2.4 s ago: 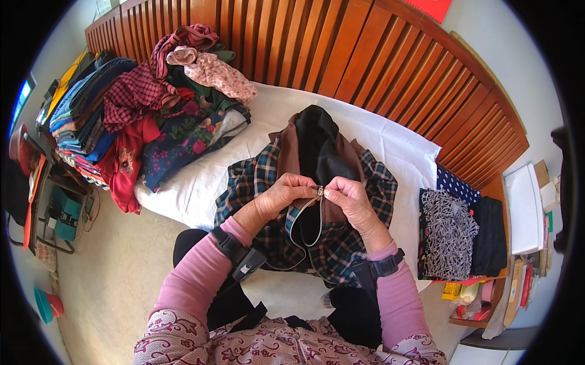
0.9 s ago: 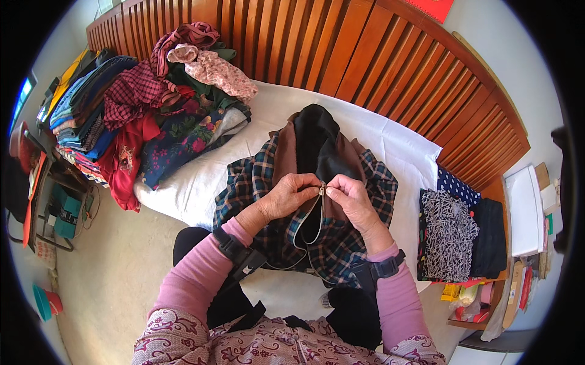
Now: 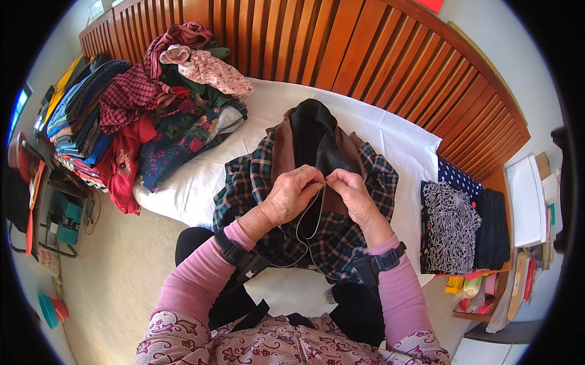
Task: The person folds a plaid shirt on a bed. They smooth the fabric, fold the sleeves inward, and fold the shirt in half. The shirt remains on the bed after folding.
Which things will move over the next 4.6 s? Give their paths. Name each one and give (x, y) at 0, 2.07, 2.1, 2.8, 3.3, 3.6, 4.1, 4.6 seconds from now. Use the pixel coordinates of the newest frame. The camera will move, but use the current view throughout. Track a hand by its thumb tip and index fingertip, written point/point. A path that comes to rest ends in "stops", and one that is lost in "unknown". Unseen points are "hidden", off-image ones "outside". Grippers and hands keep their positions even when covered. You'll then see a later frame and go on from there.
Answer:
left hand: (319, 188)/(320, 182) (317, 192)/(316, 190) (317, 192)/(316, 189) (316, 190)/(316, 186) (318, 195)/(321, 191) (318, 192)/(319, 188) (321, 199)/(324, 196) (323, 197)/(325, 192)
right hand: (327, 179)/(324, 184) (326, 180)/(329, 190) (328, 179)/(329, 190) (327, 178)/(331, 188) (322, 177)/(328, 188) (324, 177)/(329, 190) (333, 169)/(338, 184) (335, 169)/(340, 178)

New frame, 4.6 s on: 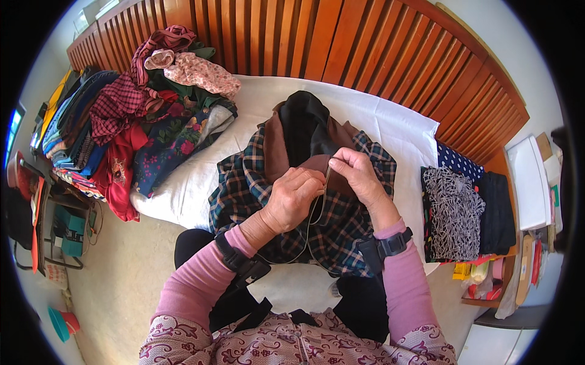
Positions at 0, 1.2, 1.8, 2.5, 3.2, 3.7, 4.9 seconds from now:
teal plaid zip-up shirt with brown trim: (308, 190) (321, 191) (324, 181) (318, 176) (319, 171) (325, 174) (347, 182)
left hand: (319, 190)/(320, 185) (311, 184)/(315, 183) (306, 186)/(307, 186) (288, 206)/(285, 208) (285, 209)/(285, 208) (282, 212)/(283, 216) (257, 208)/(253, 211)
right hand: (329, 161)/(336, 169) (379, 121)/(382, 130) (393, 78)/(396, 86) (408, 60)/(412, 69) (438, 31)/(448, 45) (457, 28)/(467, 42) unknown

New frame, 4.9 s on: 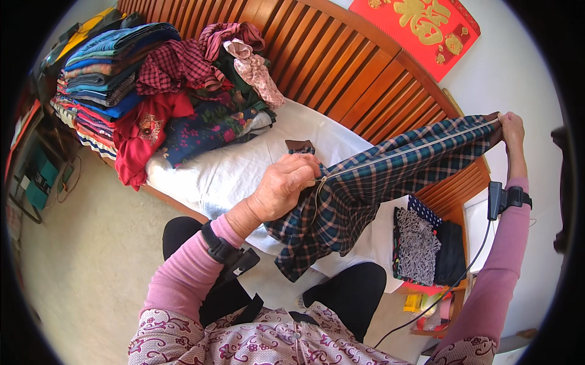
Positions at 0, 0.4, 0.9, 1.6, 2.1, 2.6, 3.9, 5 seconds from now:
teal plaid zip-up shirt with brown trim: (364, 182) (368, 180) (375, 178) (377, 176) (378, 177) (378, 185) (339, 213) (345, 211)
left hand: (308, 181)/(310, 180) (300, 172)/(302, 170) (292, 164)/(290, 163) (274, 151)/(276, 148) (267, 149)/(268, 145) (273, 155)/(272, 154) (304, 195)/(300, 196) (287, 217)/(286, 207)
right hand: (500, 113)/(502, 123) (512, 115)/(515, 126) (520, 121)/(523, 133) (524, 133)/(527, 144) (525, 137)/(527, 149) (519, 139)/(520, 149) (354, 184)/(354, 182) (313, 206)/(316, 213)

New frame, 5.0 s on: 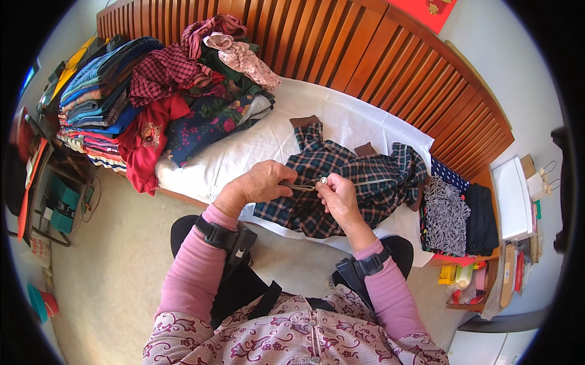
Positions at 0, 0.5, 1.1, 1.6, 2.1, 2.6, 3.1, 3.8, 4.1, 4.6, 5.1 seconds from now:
left hand: (288, 196)/(286, 186) (289, 200)/(287, 196) (287, 183)/(293, 179) (286, 170)/(287, 158) (307, 194)/(308, 182) (299, 196)/(298, 190) (298, 207)/(292, 202) (289, 176)/(281, 168) (294, 212)/(299, 157) (292, 220)/(298, 164) (284, 199)/(269, 154)
right hand: (316, 183)/(320, 189) (321, 191)/(323, 196) (300, 197)/(310, 193) (323, 187)/(325, 193) (326, 187)/(327, 193) (323, 185)/(325, 184) (302, 198)/(305, 191) (319, 188)/(320, 194) (322, 188)/(321, 193) (316, 191)/(318, 197) (328, 190)/(332, 192)

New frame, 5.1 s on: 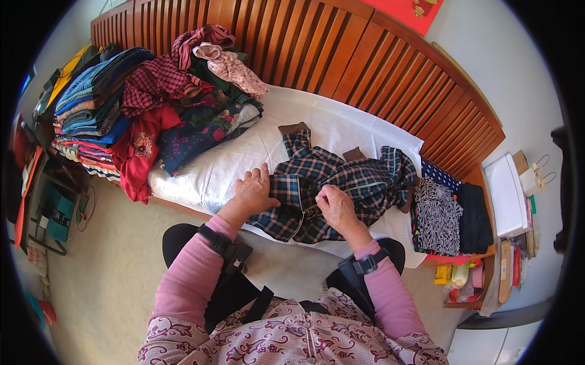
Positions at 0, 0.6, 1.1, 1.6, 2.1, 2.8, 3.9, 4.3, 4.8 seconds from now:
teal plaid zip-up shirt with brown trim: (345, 188) (336, 192) (335, 190) (339, 193) (347, 193) (354, 200) (335, 195) (342, 185) (343, 184)
left hand: (276, 206)/(261, 163) (275, 184)/(260, 175) (264, 164)/(262, 161) (260, 177)/(262, 172) (280, 178)/(290, 157) (299, 185)/(304, 179) (287, 210)/(292, 202) (277, 168)/(274, 168) (291, 168)/(283, 163)
right hand: (318, 197)/(323, 198) (288, 245)/(293, 232) (329, 223)/(322, 220) (357, 214)/(350, 211) (390, 210)/(386, 209) (397, 208)/(391, 207) (393, 210)/(394, 211) (404, 192)/(399, 200) (390, 189)/(385, 196)

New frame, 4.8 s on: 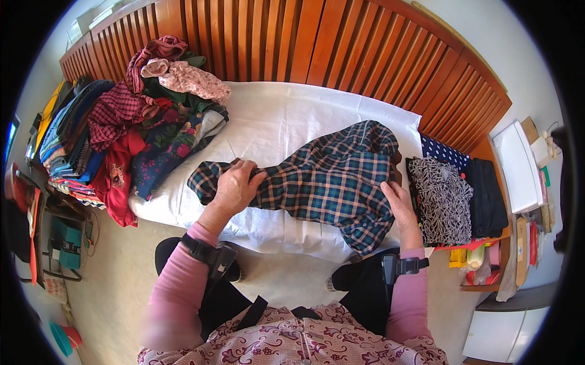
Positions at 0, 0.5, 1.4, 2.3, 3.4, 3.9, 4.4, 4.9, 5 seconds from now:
teal plaid zip-up shirt with brown trim: (326, 182) (329, 184) (325, 186) (322, 185) (338, 145) (439, 42) (418, 96) (371, 33) (371, 48)
left hand: (263, 174)/(255, 169) (284, 176)/(275, 169) (267, 171)/(262, 168) (274, 172)/(272, 172) (265, 97)/(254, 93) unknown
right hand: (384, 181)/(381, 187) (384, 203)/(380, 181) (373, 195)/(381, 195) (369, 195)/(378, 196) (436, 126)/(437, 129) unknown

